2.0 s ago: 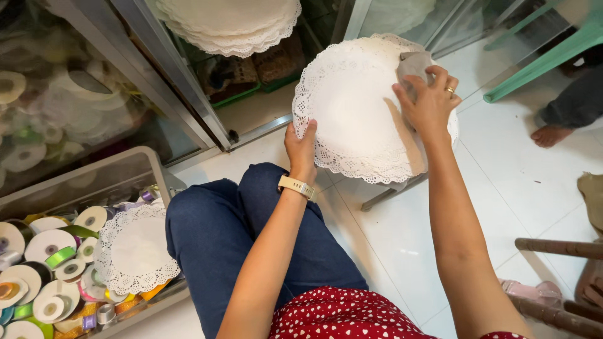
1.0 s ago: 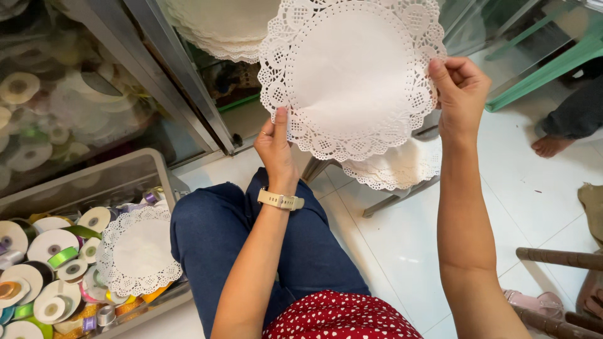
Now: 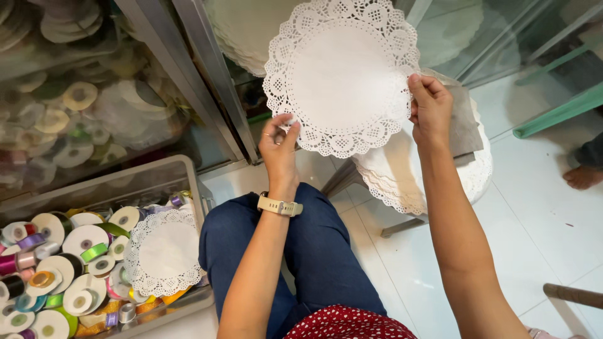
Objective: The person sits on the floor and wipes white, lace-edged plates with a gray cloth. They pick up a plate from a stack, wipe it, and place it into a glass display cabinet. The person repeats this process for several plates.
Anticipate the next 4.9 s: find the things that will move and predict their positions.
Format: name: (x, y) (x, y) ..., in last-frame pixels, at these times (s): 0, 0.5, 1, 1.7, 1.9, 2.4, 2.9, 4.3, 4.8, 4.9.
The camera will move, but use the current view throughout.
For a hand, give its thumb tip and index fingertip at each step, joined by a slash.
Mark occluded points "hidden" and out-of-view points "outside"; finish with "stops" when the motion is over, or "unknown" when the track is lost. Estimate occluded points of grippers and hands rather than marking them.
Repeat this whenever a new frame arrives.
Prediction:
gray cloth: (459, 122) (459, 122) (459, 122) (459, 122) (459, 122) (459, 122) (459, 122) (459, 122) (456, 113) (458, 110)
white lace-edged doily: (341, 75) (308, 30) (297, 7) (276, 9) (274, 7) (277, 26) stops
white lace-edged doily: (410, 155) (410, 155) (410, 155) (410, 155) (410, 155) (410, 155) (410, 155) (405, 131) (409, 131) (411, 130)
left hand: (298, 123)/(290, 117) (265, 79)/(259, 65) (262, 57)/(257, 45) (268, 64)/(257, 49) (269, 64)/(250, 43) (343, 117)/(347, 103) (347, 143)/(337, 124) (360, 133)/(349, 126) (362, 139)/(358, 149) (365, 139)/(357, 154)
right hand: (415, 75)/(412, 81) (373, 34)/(374, 38) (358, 13)/(361, 15) (333, 26)/(336, 21) (326, 32)/(330, 27) (392, 64)/(391, 56) (383, 141)/(393, 122) (359, 171)/(375, 150) (437, 130)/(476, 104) (450, 120)/(474, 104)

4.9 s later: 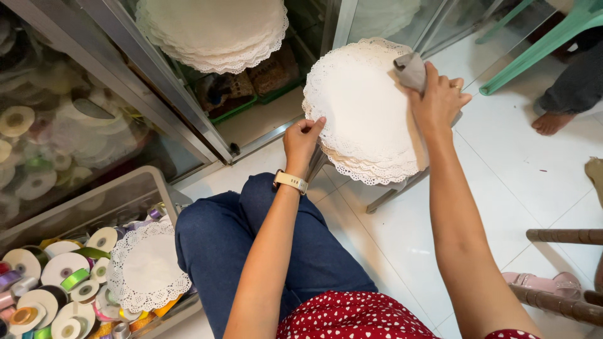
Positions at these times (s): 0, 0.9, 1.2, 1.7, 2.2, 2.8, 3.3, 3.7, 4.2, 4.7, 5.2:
gray cloth: (412, 73) (359, 93) (420, 64) (329, 88) (430, 65) (520, 51) (545, 51) (358, 99) (394, 77) (426, 60) (363, 77)
white lace-edged doily: (367, 101) (371, 103) (371, 105) (371, 104) (369, 104) (410, 54) (392, 86) (376, 104) (369, 102) stops
left hand: (323, 118)/(319, 134) (333, 132)/(326, 145) (332, 129)/(317, 147) (330, 131)/(318, 148) (328, 125)/(324, 137) (342, 80)/(347, 66) (345, 117)/(359, 106) (355, 147)/(357, 144) (348, 148)/(356, 143) (345, 150)/(356, 143) (344, 152)/(354, 147)
right hand: (405, 84)/(426, 64) (358, 110)/(358, 89) (421, 75)/(421, 57) (331, 98)/(328, 79) (427, 77)/(435, 58) (521, 62)/(555, 38) (555, 62)/outside (366, 115)/(363, 96) (395, 92)/(393, 76) (426, 80)/(427, 60) (365, 91)/(363, 76)

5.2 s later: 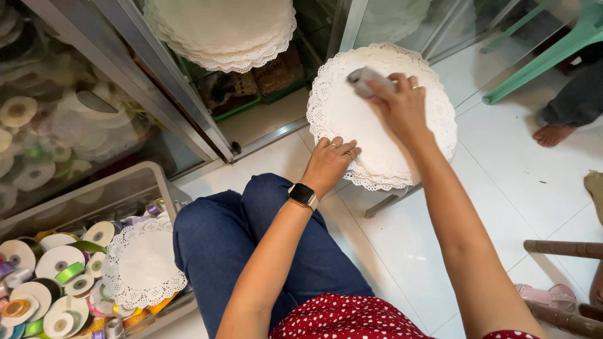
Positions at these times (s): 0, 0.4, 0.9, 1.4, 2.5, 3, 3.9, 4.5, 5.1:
gray cloth: (369, 83) (436, 66) (491, 62) hidden (401, 109) stops
white lace-edged doily: (375, 108) (376, 111) (372, 70) (364, 76) (337, 68) (275, 38) (236, 3) outside outside
left hand: (347, 156)/(357, 152) (351, 154)/(362, 150) (300, 113)/(300, 110) (303, 116)/(304, 119) (279, 101)/(278, 101) (226, 78)/(218, 79) (216, 66)/(203, 54) (213, 51)/(189, 35) (222, 56)/(199, 41)
right hand: (370, 96)/(369, 82) (436, 80)/(441, 62) (499, 53)/(512, 36) (414, 89)/(407, 86) (405, 71)/(401, 72) (338, 18)/(335, 26) (283, 33)/(291, 42) (275, 17)/(286, 23) (267, 34)/(271, 3)

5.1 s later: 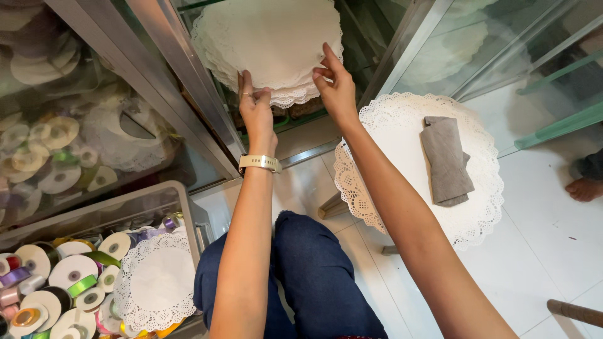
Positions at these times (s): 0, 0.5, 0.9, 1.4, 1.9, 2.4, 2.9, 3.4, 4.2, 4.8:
gray cloth: (447, 161) (447, 161) (447, 161) (447, 148) (492, 138) (385, 175) (482, 155) (397, 155) (520, 140) (518, 195)
white lace-edged doily: (271, 30) (271, 27) (287, 62) stops
white lace-edged doily: (416, 168) (416, 168) (416, 168) (414, 170) (422, 168) (426, 170) (425, 174) (430, 171) (409, 157) (397, 137)
left hand: (266, 90)/(244, 72) (274, 100)/(248, 70) (323, 130)/(317, 107) (359, 168)/(343, 148) (365, 174)/(343, 151) (370, 181)/(358, 181) (370, 180)/(361, 181) (366, 182)/(357, 182) (359, 166)/(343, 183) (353, 151)/(344, 141)
right hand: (317, 73)/(325, 43) (315, 74)/(316, 48) (350, 93)/(349, 69) (422, 164)/(448, 138) (476, 157)/(490, 134) (376, 186)/(377, 165) (468, 164)/(470, 148) (387, 159)/(378, 145) (500, 143)/(491, 124) (409, 173)/(416, 156)

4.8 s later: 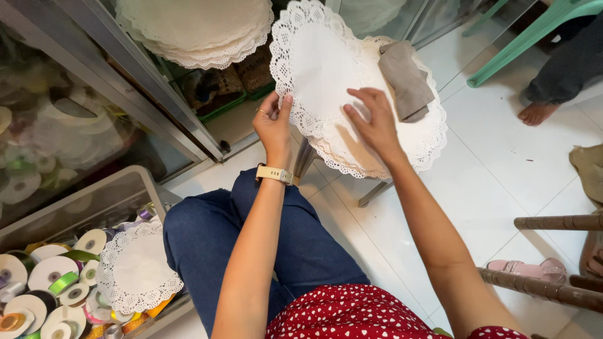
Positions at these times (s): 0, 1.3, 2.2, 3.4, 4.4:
white lace-edged doily: (322, 73) (352, 96) (352, 92) (350, 92) (351, 86)
left hand: (289, 97)/(280, 89) (357, 141)/(360, 138) (355, 140)/(358, 136) (354, 141)/(354, 140) (316, 117)/(321, 117)
right hand: (343, 108)/(347, 91) (366, 145)/(373, 134) (361, 142)/(368, 135) (357, 138)/(366, 133) (345, 128)/(346, 116)

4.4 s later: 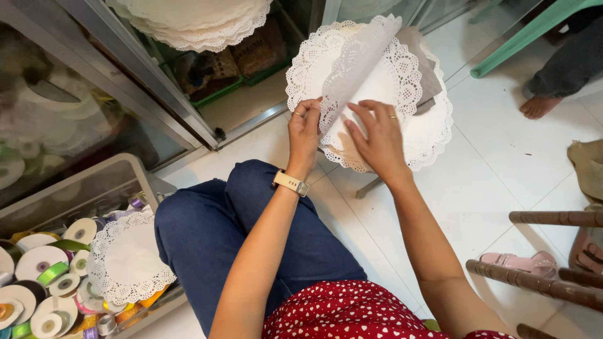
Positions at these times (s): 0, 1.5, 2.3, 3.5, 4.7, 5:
gray cloth: (425, 71) (483, 42) (404, 86) (399, 77) (365, 70) (403, 64)
white lace-edged doily: (356, 73) (327, 64) (321, 66) (331, 35) (353, 93) (356, 93)
white lace-edged doily: (384, 87) (388, 104) stops
left hand: (317, 106)/(322, 107) (301, 105)/(306, 111) (301, 107)/(306, 112) (298, 30)/(293, 7) (317, 125)/(309, 114) (317, 126)/(308, 116)
right hand: (348, 119)/(349, 106) (496, 43)/(518, 23) (395, 93)/(402, 70) (397, 82)/(410, 58) (366, 91)/(356, 74) (400, 79)/(397, 60)

